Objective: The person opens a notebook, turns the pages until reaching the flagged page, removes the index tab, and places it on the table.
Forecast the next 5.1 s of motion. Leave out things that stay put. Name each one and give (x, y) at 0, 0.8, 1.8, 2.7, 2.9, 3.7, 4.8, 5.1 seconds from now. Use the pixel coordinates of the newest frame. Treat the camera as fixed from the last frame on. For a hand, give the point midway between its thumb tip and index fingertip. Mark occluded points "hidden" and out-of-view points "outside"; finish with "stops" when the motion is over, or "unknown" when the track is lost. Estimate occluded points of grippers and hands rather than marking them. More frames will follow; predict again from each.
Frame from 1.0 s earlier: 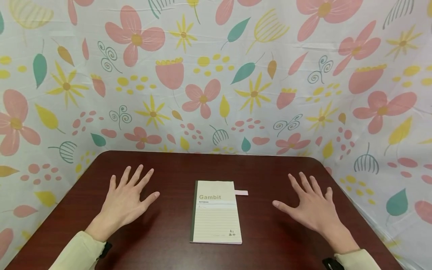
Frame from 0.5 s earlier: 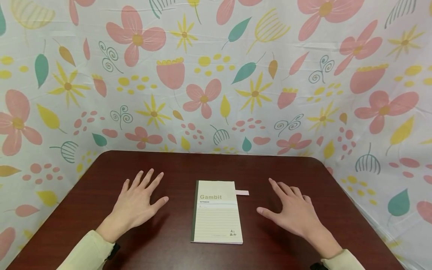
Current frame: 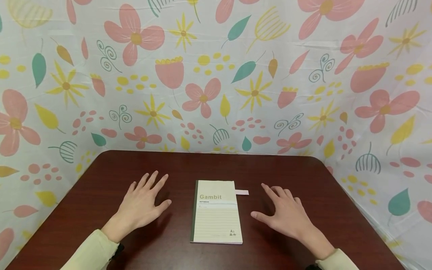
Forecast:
cream Gambit lined notebook: (216, 211) (216, 211) (217, 211) (216, 209) (215, 208) (213, 207) (206, 208) (202, 208)
left hand: (176, 188) (189, 195) (194, 200) (195, 200) (195, 199) (192, 193) (183, 171) (179, 174)
right hand: (263, 198) (246, 211) (243, 211) (240, 199) (240, 199) (227, 191) (193, 191) (189, 198)

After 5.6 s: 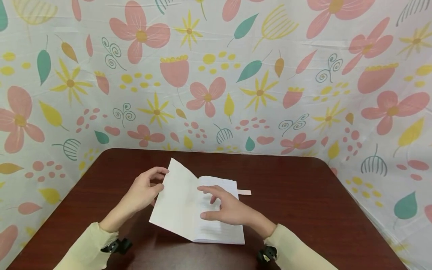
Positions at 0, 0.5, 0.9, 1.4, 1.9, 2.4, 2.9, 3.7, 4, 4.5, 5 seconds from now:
left hand: (173, 178) (167, 183) (166, 186) (165, 190) (163, 195) stops
right hand: (206, 201) (232, 205) (238, 209) (237, 212) (238, 212) (237, 211) (235, 211) (228, 207) (224, 202) (216, 195) (201, 196)

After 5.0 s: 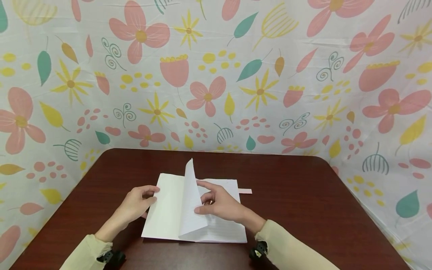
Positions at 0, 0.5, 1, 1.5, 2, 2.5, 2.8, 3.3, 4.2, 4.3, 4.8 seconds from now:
right hand: (202, 195) (186, 199) (178, 203) (171, 207) (172, 210) (188, 208) (207, 202) (238, 202) (245, 211) stops

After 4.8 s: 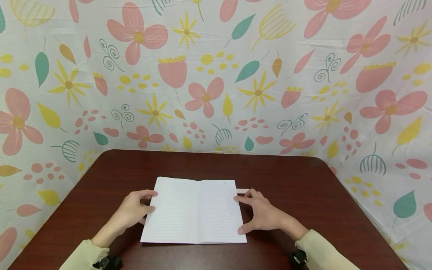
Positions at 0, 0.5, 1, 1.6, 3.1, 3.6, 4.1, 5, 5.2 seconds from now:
right hand: (242, 213) (242, 214) (241, 215) (240, 212) (221, 210) (210, 206) (205, 204) (193, 202) (190, 202)

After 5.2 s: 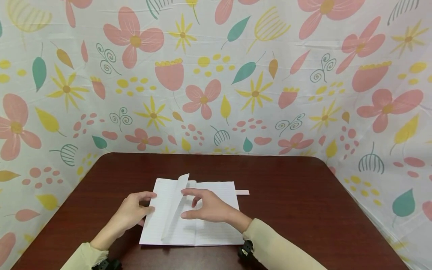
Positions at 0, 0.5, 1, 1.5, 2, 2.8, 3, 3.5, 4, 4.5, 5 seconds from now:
right hand: (188, 204) (180, 205) (177, 205) (186, 205) (211, 199) (240, 203) (241, 207) (240, 211) stops

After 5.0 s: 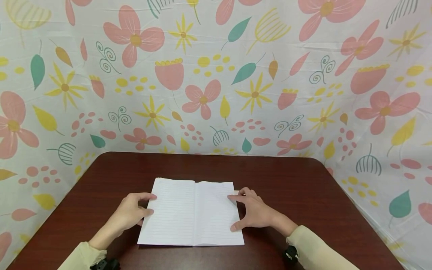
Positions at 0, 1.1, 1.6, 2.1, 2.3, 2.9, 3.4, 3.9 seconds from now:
right hand: (236, 212) (228, 208) (224, 201) (223, 193) (220, 191) (204, 189) (189, 192) (176, 198)

